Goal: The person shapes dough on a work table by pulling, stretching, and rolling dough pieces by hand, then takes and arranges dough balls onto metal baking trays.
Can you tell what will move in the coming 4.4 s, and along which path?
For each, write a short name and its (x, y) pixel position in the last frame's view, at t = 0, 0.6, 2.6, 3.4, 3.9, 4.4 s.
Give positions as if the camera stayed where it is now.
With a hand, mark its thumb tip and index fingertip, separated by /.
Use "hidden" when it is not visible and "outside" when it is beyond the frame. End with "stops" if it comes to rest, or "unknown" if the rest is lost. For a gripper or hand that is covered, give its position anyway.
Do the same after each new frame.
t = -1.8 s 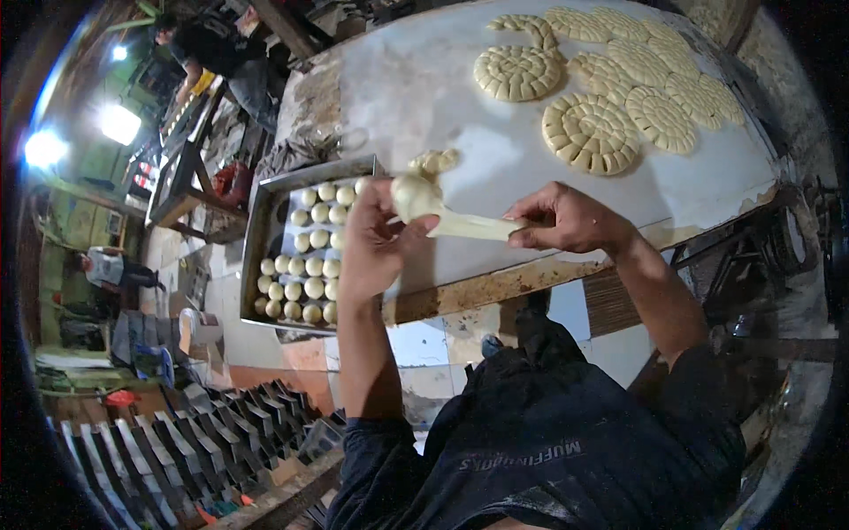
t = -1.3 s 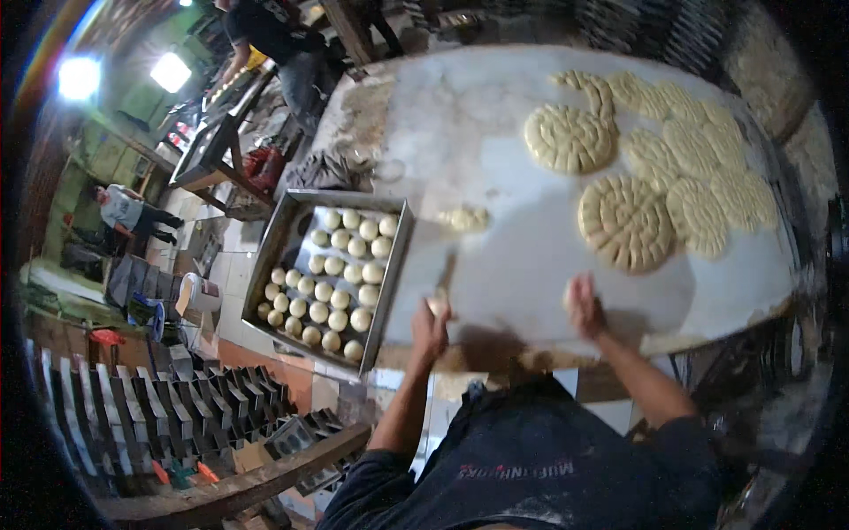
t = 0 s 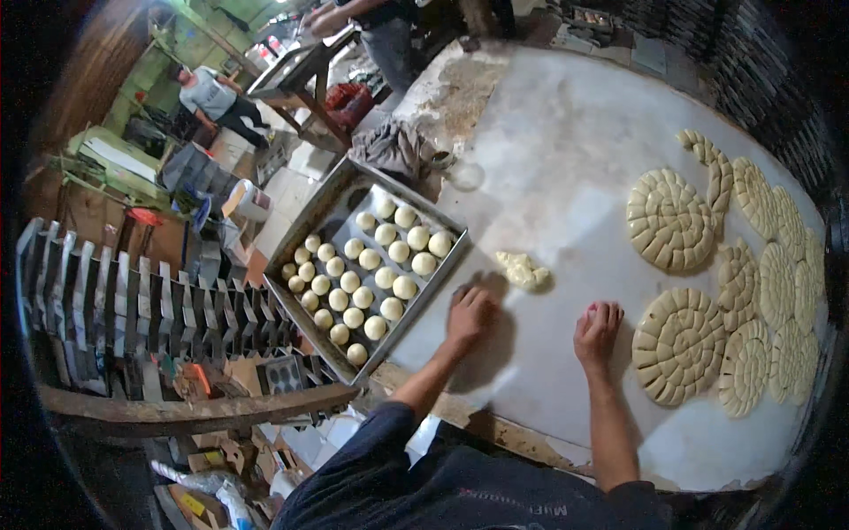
small dough piece: (474, 305) (330, 233) hidden hidden hidden hidden
small dough piece: (596, 318) (532, 313) hidden hidden hidden hidden
small dough piece: hidden hidden (654, 156) (498, 373) (451, 373) (496, 380)
small dough piece: hidden hidden hidden hidden (594, 410) (556, 415)
left hand: (492, 311)/(492, 304) (346, 239)/(344, 223) (669, 173)/(661, 173) (479, 383)/(482, 370) (466, 368)/(461, 359) (517, 377)/(518, 366)
right hand: (588, 317)/(591, 313) (531, 304)/(530, 304) (650, 452)/(654, 452) (522, 379)/(535, 367) (608, 406)/(611, 403) (548, 407)/(554, 394)

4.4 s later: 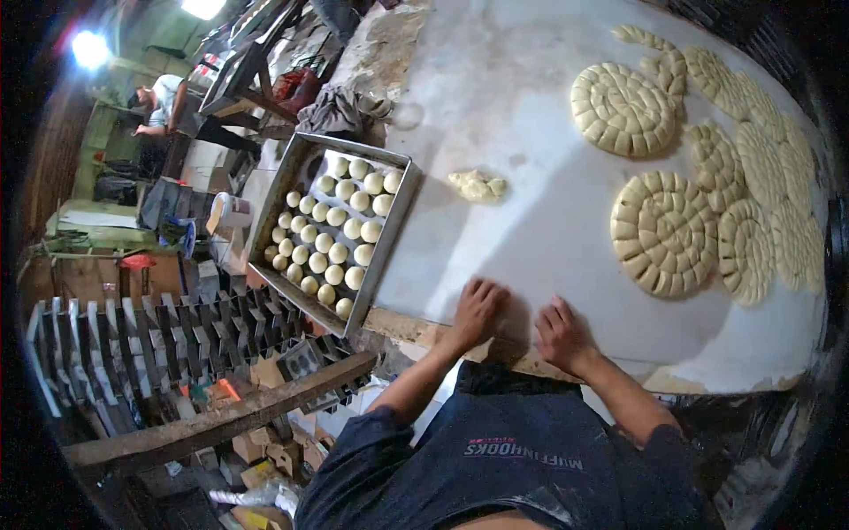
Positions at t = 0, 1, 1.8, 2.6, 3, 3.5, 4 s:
irregular dough scrap: (478, 185) (478, 185) (478, 185) (461, 204) (458, 216) stops
small dough piece: (483, 303) (464, 277) hidden hidden hidden hidden hidden
small dough piece: (554, 327) (552, 236) (484, 217) hidden hidden hidden hidden
left hand: (503, 295)/(501, 284) (476, 269)/(480, 261) (466, 219)/(483, 215) (511, 227)/(491, 202) (435, 312)/(454, 309) (438, 343)/(439, 325) (477, 289)/(476, 279)
right hand: (544, 321)/(546, 306) (534, 223)/(539, 221) (471, 211)/(480, 209) (559, 244)/(570, 212) (452, 317)/(468, 303) (443, 331)/(455, 330) (554, 297)/(561, 297)

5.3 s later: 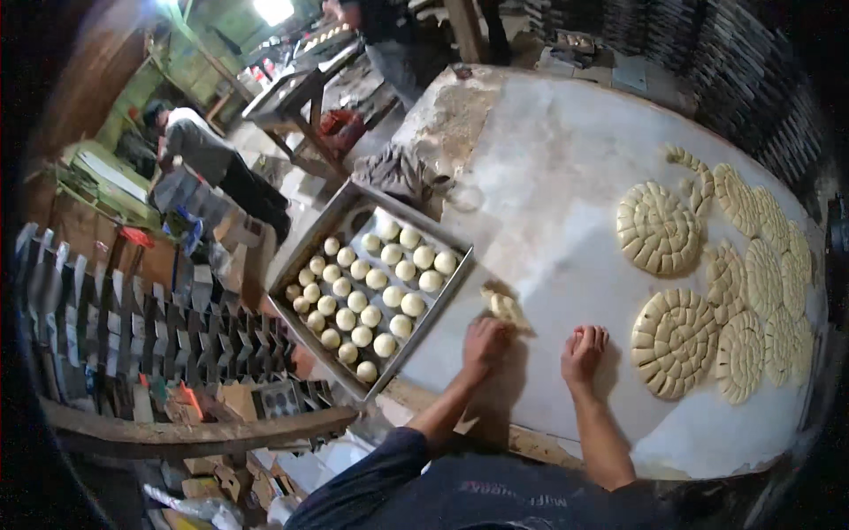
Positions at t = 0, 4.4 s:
right hand: (574, 339)/(576, 335) (587, 388)/(591, 388)

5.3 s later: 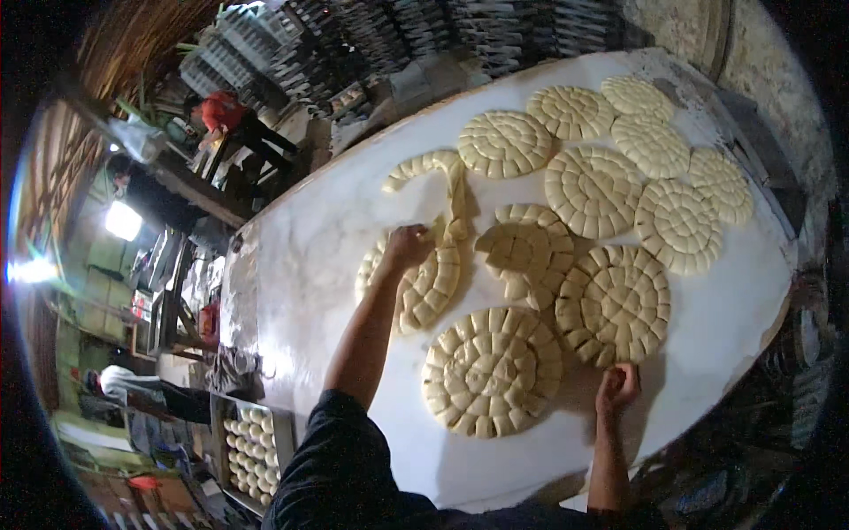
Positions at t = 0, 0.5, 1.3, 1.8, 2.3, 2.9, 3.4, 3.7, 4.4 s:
round dough ball: hidden hidden hidden (251, 299) (251, 299) (251, 299) (251, 299) (256, 293) (212, 373)
small dough piece: (431, 233) (402, 486) (343, 489) (376, 497) (358, 495) hidden hidden hidden hidden
small dough piece: hidden hidden (469, 463) (452, 471) (436, 453) (456, 436) (235, 419) stops
left hand: (433, 237)/(428, 230) (394, 500)/(393, 482) (353, 485)/(346, 476) (383, 492)/(382, 484) (370, 490)/(365, 484) (310, 488)/(304, 473) (230, 453)/(214, 441) (238, 497)/(232, 497) (233, 489)/(227, 488)
right hand: (609, 366)/(615, 366) (413, 479)/(410, 459) (448, 472)/(451, 460) (440, 479)/(437, 473) (421, 460)/(419, 451) (436, 432)/(443, 430) (227, 420)/(221, 414) (254, 290)/(246, 284) (211, 381)/(205, 361)

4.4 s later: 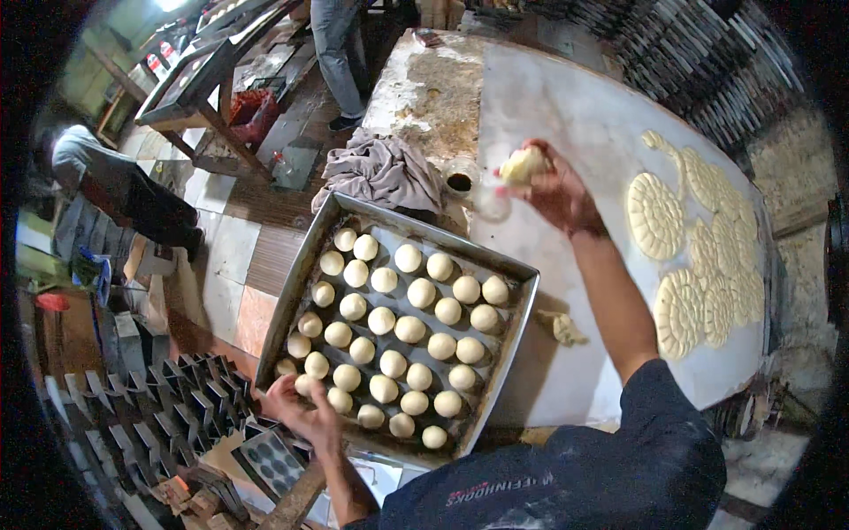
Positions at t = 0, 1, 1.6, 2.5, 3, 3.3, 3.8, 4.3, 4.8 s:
round dough ball: (523, 166) (626, 443) (592, 478) (520, 499) (604, 421) (602, 373) (601, 346) (591, 348) (609, 333)
left hand: (311, 377)/(292, 373) (618, 438)/(634, 428) (588, 498)/(592, 465) (585, 509)/(568, 453) (617, 397)/(610, 393) (546, 402)/(543, 374) (451, 451)/(448, 450) (432, 500)/(426, 499) (377, 478)/(375, 478)
right hand: (540, 178)/(522, 140) (645, 444)/(651, 431) (608, 473)/(619, 463) (559, 504)/(560, 495) (619, 434)/(622, 417) (599, 390)/(611, 366) (590, 347)/(593, 342) (589, 338)/(592, 335) (599, 326)/(602, 322)

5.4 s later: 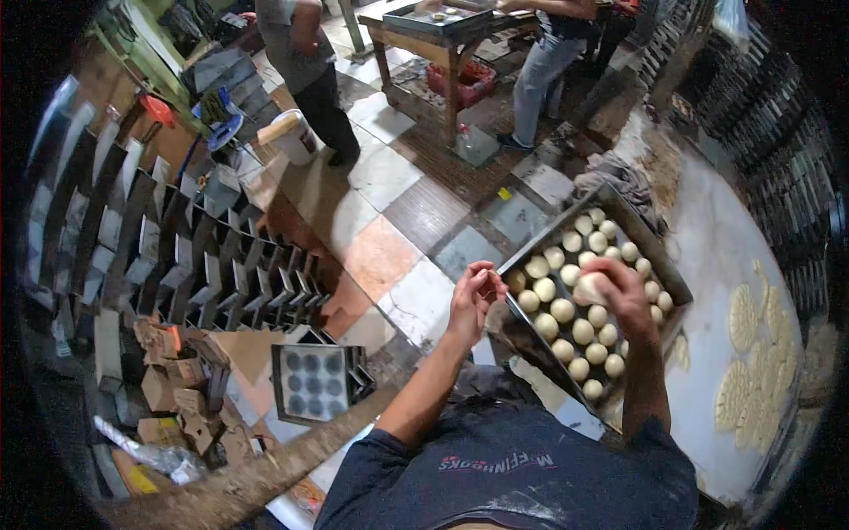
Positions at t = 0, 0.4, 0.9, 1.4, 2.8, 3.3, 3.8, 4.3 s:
round dough ball: (592, 288) (372, 178) (361, 102) (393, 45) hidden hidden hidden hidden
left hand: (480, 268)/(491, 263) (329, 171)/(370, 149) (331, 100)/(369, 92) (349, 70)/(349, 79) (329, 203)/(326, 207) (388, 192)/(389, 187) (539, 248)/(549, 225) (518, 246)/(542, 221)
right hand: (595, 275)/(586, 266) (403, 159)/(394, 124) (358, 110)/(367, 88) (394, 43)/(392, 44) (426, 92)/(425, 91) (487, 152)/(492, 151) (591, 409)/(602, 413) (623, 385)/(627, 383)

